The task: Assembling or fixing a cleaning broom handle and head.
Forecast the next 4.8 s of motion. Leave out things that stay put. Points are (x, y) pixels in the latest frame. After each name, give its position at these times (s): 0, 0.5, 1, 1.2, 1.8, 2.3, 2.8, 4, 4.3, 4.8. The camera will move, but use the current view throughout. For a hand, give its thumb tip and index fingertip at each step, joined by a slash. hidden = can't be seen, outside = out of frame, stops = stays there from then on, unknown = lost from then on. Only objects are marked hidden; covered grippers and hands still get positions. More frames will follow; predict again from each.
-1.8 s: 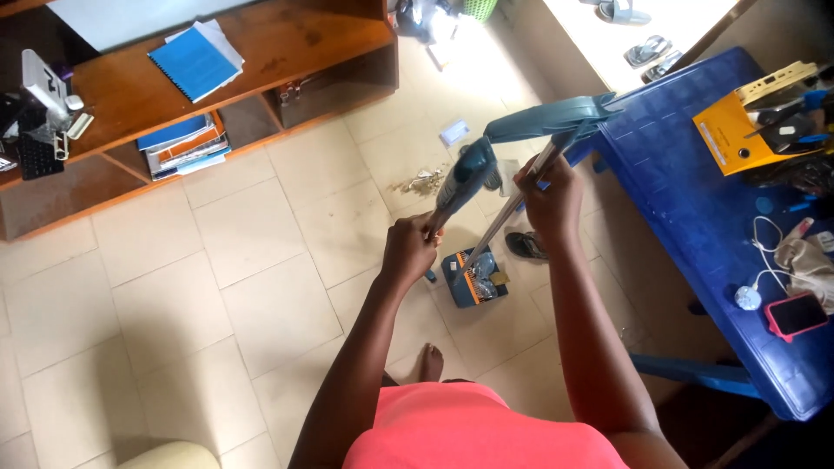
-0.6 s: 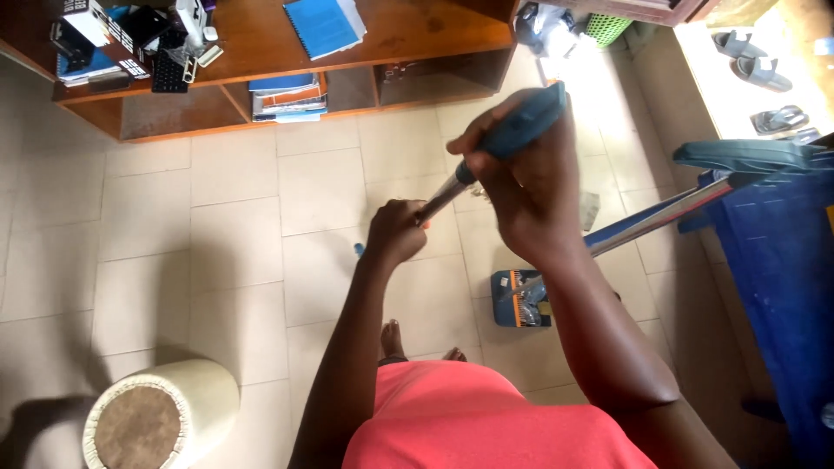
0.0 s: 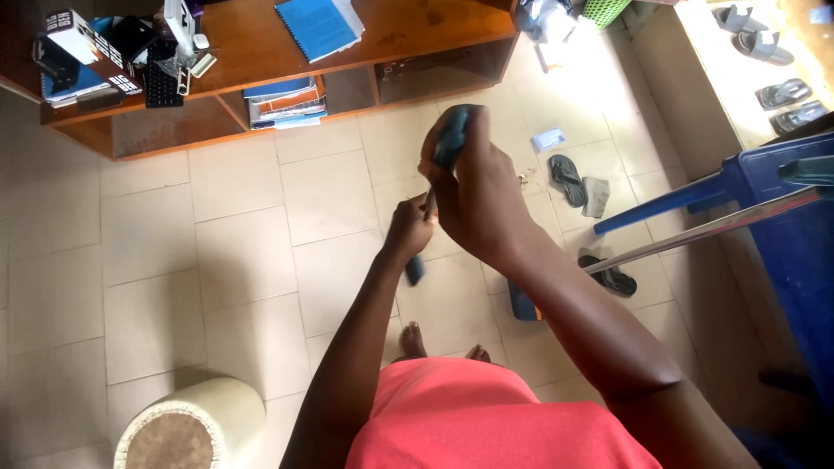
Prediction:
broom with metal pole and blue grip: (429, 205) (382, 179) (418, 125) (427, 115) (452, 54) (424, 78) (432, 43) (373, 30) (380, 15) outside
left hand: (429, 216)/(435, 215) (422, 178)/(433, 169) (413, 158)/(411, 145) (422, 152)/(422, 132) (468, 109)/(463, 104) (412, 119)/(414, 110) (450, 100)/(452, 102) (386, 81)/(392, 67) (407, 72)/(408, 72) (410, 61)/(410, 53)
right hand: (431, 160)/(451, 133) (367, 181)/(377, 145) (455, 35)/(474, 3) (444, 41)/(465, 2) (458, 18)/outside outside (427, 2)/outside outside outside outside

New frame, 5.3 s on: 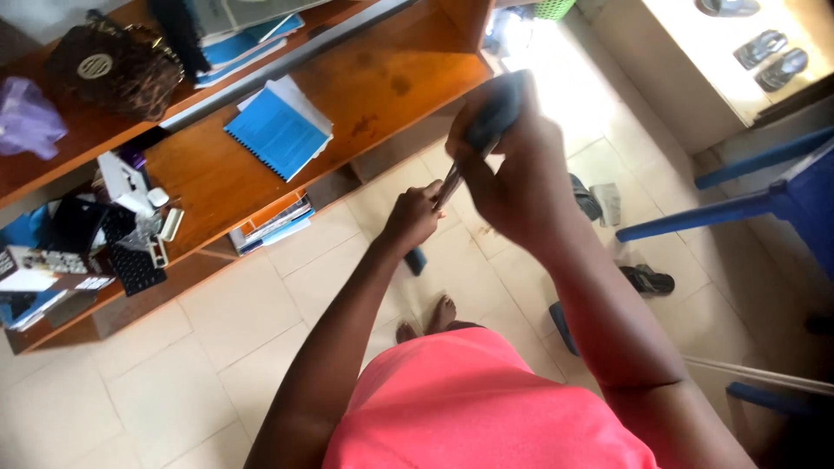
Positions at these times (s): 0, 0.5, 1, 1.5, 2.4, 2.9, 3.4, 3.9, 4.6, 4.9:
broom with metal pole and blue grip: (444, 193) (493, 168) (488, 171) (494, 166) (409, 148) (412, 156) (429, 161) (465, 160) (476, 194) (503, 205)
left hand: (441, 210)/(441, 198) (516, 182)/(509, 148) (460, 195)/(461, 194) (479, 185)/(483, 183) (398, 172)/(404, 175) (409, 176)/(415, 176) (427, 175)/(437, 177) (473, 180)/(471, 185) (474, 217)/(471, 218) (499, 216)/(503, 217)
right hand: (455, 142)/(471, 120) (485, 168)/(507, 139) (562, 71)/(596, 49) (523, 113)/(547, 80) (470, 51)/(501, 30) (447, 85)/(483, 81) (444, 113)/(480, 119) (472, 86)/(515, 70) (469, 177)/(487, 151) (514, 202)/(540, 187)

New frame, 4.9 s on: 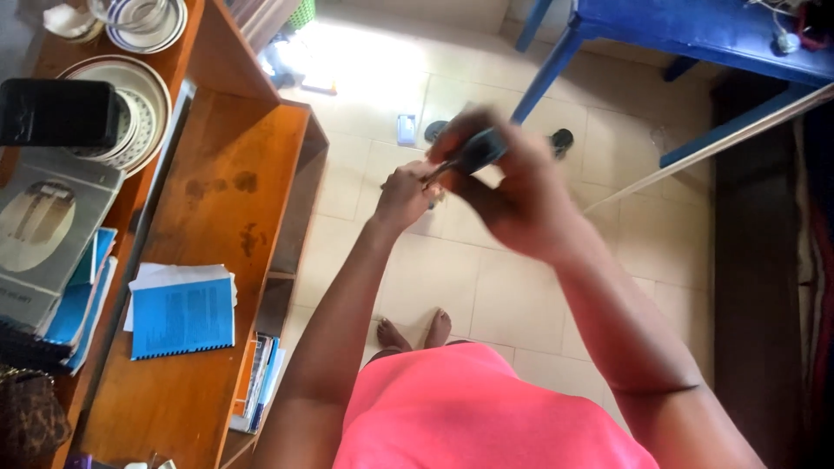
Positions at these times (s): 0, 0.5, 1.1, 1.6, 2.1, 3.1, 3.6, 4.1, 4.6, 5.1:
broom with metal pole and blue grip: (433, 175) (514, 174) (511, 142) (555, 125) (521, 141) (446, 72) (372, 81) (363, 52) (362, 78) (353, 66)
left hand: (435, 179)/(438, 178) (487, 199)/(490, 191) (492, 153)/(487, 155) (514, 145)/(515, 140) (490, 171)/(496, 166) (435, 115)/(441, 113) (378, 135)/(382, 132) (372, 100)/(375, 100) (362, 118)/(371, 122) (358, 101)/(370, 106)
right hand: (443, 177)/(452, 152) (611, 59)/outside (562, 127)/(588, 95) (684, 60)/outside (595, 85)/(637, 41) outside outside outside outside (337, 0)/outside

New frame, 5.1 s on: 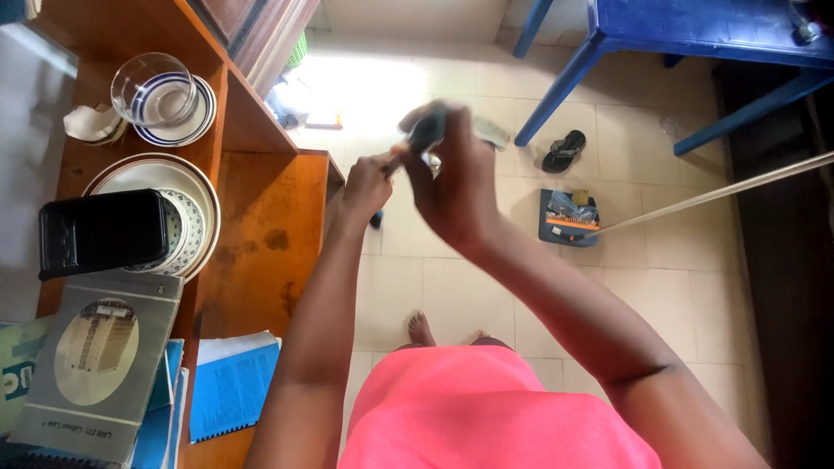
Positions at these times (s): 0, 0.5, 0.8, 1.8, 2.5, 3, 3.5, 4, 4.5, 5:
broom with metal pole and blue grip: (392, 165) (442, 191) (466, 238) (491, 290) (485, 329) (531, 365) (586, 463) outside outside outside
left hand: (386, 177)/(398, 180) (435, 190)/(437, 183) (448, 227)/(453, 212) (463, 267)/(464, 259) (469, 289)/(470, 281) (491, 311)/(498, 301) (516, 382)/(517, 376) (500, 416)/(504, 408) (479, 408)/(485, 393) (506, 458)/(506, 447)
right hand: (396, 144)/(423, 120) (474, 191)/(515, 151) (523, 253)/(570, 223) (560, 349)/(608, 334) (549, 418)/(600, 412) outside outside outside outside outside

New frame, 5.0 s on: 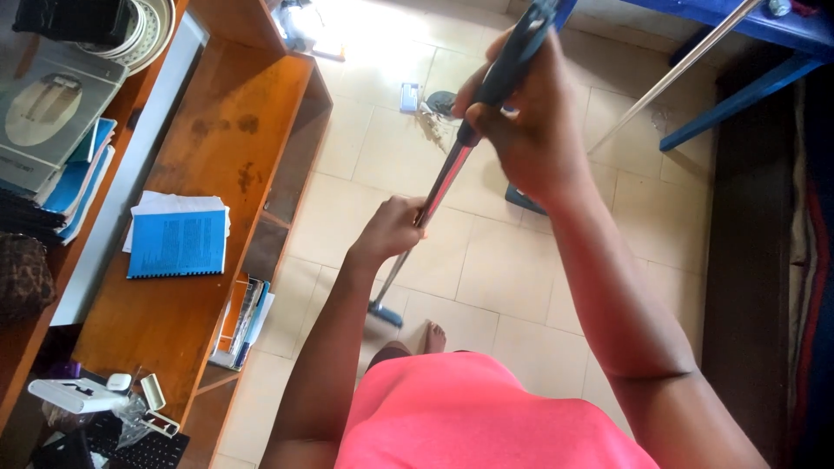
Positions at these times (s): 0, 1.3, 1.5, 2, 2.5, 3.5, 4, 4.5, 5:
broom with metal pole and blue grip: (427, 211) (497, 144) (494, 159) (469, 130) (468, 73) (446, 51) (488, 41) (507, 75) (515, 77)
left hand: (424, 229)/(425, 219) (481, 168)/(481, 154) (477, 186)/(482, 178) (459, 153)/(466, 146) (467, 109)/(467, 102) (450, 82)/(451, 82) (477, 93)/(482, 88) (488, 112)/(493, 105) (487, 104)/(484, 105)
right hand: (473, 103)/(493, 57) (570, 35)/outside (547, 30)/outside (496, 88)/(516, 53) outside (456, 3)/outside outside outside (565, 17)/outside

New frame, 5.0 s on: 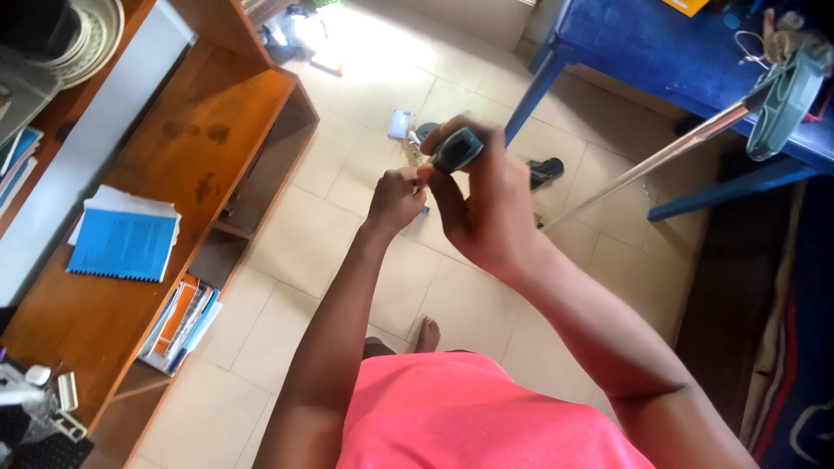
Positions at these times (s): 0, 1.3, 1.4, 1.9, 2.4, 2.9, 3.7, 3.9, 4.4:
broom with metal pole and blue grip: (424, 181) (336, 206) (331, 196) (260, 187) (229, 210) (192, 181) (257, 178) (272, 171) (301, 96)
left hand: (423, 183)/(420, 183) (346, 217)/(354, 215) (345, 205)/(350, 201) (305, 187)/(306, 192) (264, 221)/(269, 229) (265, 168)/(271, 163) (288, 197)/(289, 198) (310, 183)/(312, 182) (340, 120)/(343, 121)
right hand: (428, 165)/(452, 131) (308, 152)/(326, 127) (303, 155)/(314, 131) (154, 138)/(150, 78) (162, 126)/(186, 99) (78, 189)/(53, 148) (199, 83)/(218, 46) (202, 100)/(208, 63) (219, 11)/outside

